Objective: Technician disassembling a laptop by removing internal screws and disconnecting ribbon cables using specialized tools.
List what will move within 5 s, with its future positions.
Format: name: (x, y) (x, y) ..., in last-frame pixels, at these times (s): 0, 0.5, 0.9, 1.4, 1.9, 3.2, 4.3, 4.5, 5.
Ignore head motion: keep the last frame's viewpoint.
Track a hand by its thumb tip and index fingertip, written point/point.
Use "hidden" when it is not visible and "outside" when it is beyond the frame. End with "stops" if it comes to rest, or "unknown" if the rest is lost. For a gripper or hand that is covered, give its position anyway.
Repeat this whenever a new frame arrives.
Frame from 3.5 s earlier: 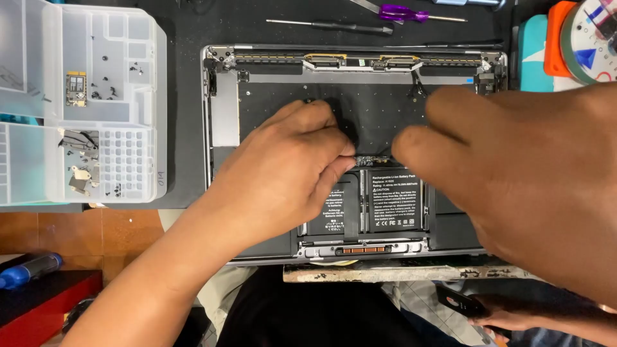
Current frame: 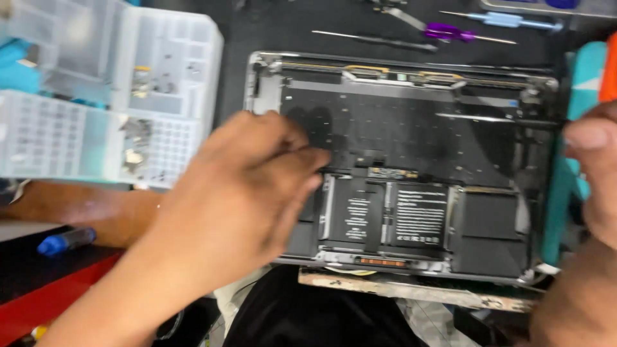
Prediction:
black-handled screwdriver: (535, 122) (537, 114) (547, 114) (542, 125) (478, 199) (443, 204) (442, 190) (461, 179) (539, 50)
left hand: (320, 177)/(324, 159) (382, 193)/(380, 176) (389, 180)/(387, 174) (396, 178)/(397, 167) (394, 174)/(399, 163) (349, 213)/(359, 207) (332, 205)/(332, 195) (323, 201)/(311, 185) (287, 187)/(277, 156)
right hand: (586, 123)/(571, 146) (555, 111)/(595, 108) (553, 113)/(597, 104) (567, 146)/(606, 129) (465, 200)/(454, 180) (417, 212)/(412, 185) (412, 199)/(415, 168) (434, 201)/(435, 147) (538, 62)/(540, 30)

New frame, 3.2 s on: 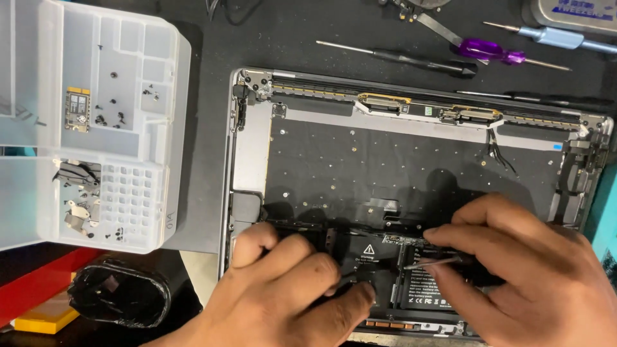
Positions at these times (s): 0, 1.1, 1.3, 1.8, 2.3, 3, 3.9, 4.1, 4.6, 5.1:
open laptop chassis: (410, 220) (410, 220) (410, 220) (410, 220) (410, 220) (410, 220) (410, 220) (403, 223) (384, 229) (363, 260)
black-handled screwdriver: (463, 259) (461, 243) (486, 233) (613, 85) (520, 11) (524, 24) (529, 40) stops
flat metal pry tool: (440, 29) (440, 29) (440, 29) (440, 29) (440, 29) (557, 173) outside hidden hidden hidden
left hand: (359, 299)/(371, 290) (337, 285)/(337, 272) (327, 286)/(311, 257) (279, 250)/(267, 210) (273, 256)/(264, 221) (262, 254)/(260, 234) (279, 333)/(309, 311) (278, 293)/(308, 311) (262, 303)/(276, 278) (217, 291)/(222, 328)
right hand: (432, 268)/(428, 234) (427, 251)/(432, 212) (452, 254)/(459, 191) (606, 102)/outside (506, 31)/(509, 0) (475, 46)/(473, 57) outside outside outside/(546, 332) outside

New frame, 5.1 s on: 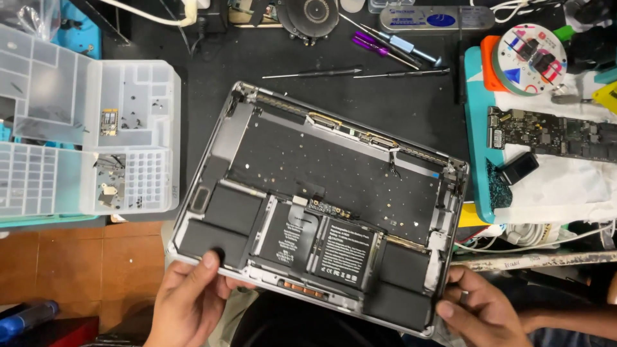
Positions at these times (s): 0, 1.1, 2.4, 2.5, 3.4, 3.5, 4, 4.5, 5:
open laptop chassis: (322, 205) (330, 223) (335, 212) (330, 206) (326, 187) (326, 190) (334, 198) stops
flat metal pry tool: hidden hidden hidden hidden outside outside (416, 290) (406, 288) (406, 289)
left hand: (214, 259)/(222, 292) (223, 263)/(230, 277) (240, 233)/(245, 272) (240, 237)/(235, 276) (243, 279)/(266, 250) (242, 283)/(259, 248) (261, 302)/(233, 248) (316, 330)/(293, 285) (303, 304)/(294, 281)

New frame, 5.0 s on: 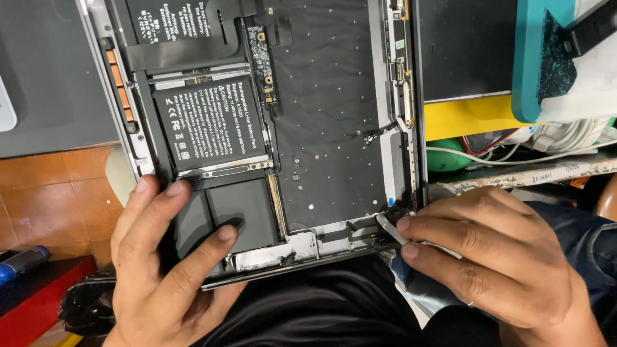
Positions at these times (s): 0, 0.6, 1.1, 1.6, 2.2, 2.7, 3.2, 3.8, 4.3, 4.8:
open laptop chassis: (268, 82) (267, 77) (263, 72) (264, 71) (275, 84) (275, 89) (280, 93) (269, 76) (268, 82) (269, 82)
light blue metal screwdriver: outside outside outside outside outside outside outside outside (539, 212) (473, 246)
flat metal pry tool: (392, 229) (395, 230) (500, 67) (448, 25) stops
left hand: (246, 256)/(225, 228) (250, 257)/(227, 228) (237, 331)/(214, 234) (154, 261)/(106, 197) (177, 248)/(183, 204) (166, 248)/(187, 204) (202, 229)/(223, 206) (190, 231)/(225, 214) (219, 310)/(265, 296) (234, 292)/(278, 279)
right hand: (427, 264)/(407, 253) (413, 258)/(406, 251) (498, 108)/(528, 58) outside outside outside outside unknown

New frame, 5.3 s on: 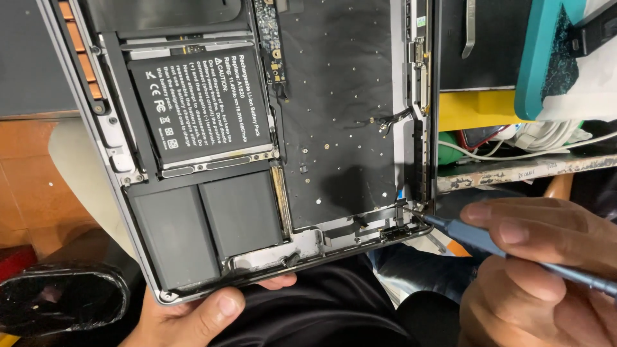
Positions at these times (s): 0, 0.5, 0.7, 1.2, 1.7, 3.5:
light blue metal screwdriver: (482, 240) (464, 245) (463, 245) (468, 247) (462, 235) (498, 268)
left hand: (233, 298)/(278, 281) (232, 298)/(280, 282) (231, 294)/(279, 284) (230, 290)/(274, 287) (231, 306)/(272, 267) (383, 271)/(373, 245)
right hand: (526, 259)/(490, 215) (548, 304)/(484, 231) (546, 295)/(490, 231) (490, 284)/(504, 244) (569, 308)/(541, 272) (502, 251)/(531, 264)

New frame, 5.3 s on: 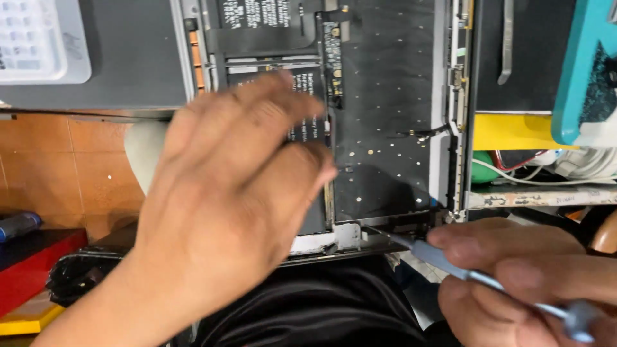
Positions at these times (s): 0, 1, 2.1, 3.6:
open laptop chassis: (335, 72) (326, 80) (322, 79) (335, 76)
light blue metal screwdriver: (443, 261) (385, 255) (367, 297) (399, 261)
left hand: (338, 163)/(308, 168) (288, 139)/(275, 150) (281, 140)/(269, 152) (293, 145)/(284, 148)
right hand: (532, 292)/(485, 244) (467, 301)/(437, 257) (395, 342)/(364, 307) (495, 297)/(418, 259)

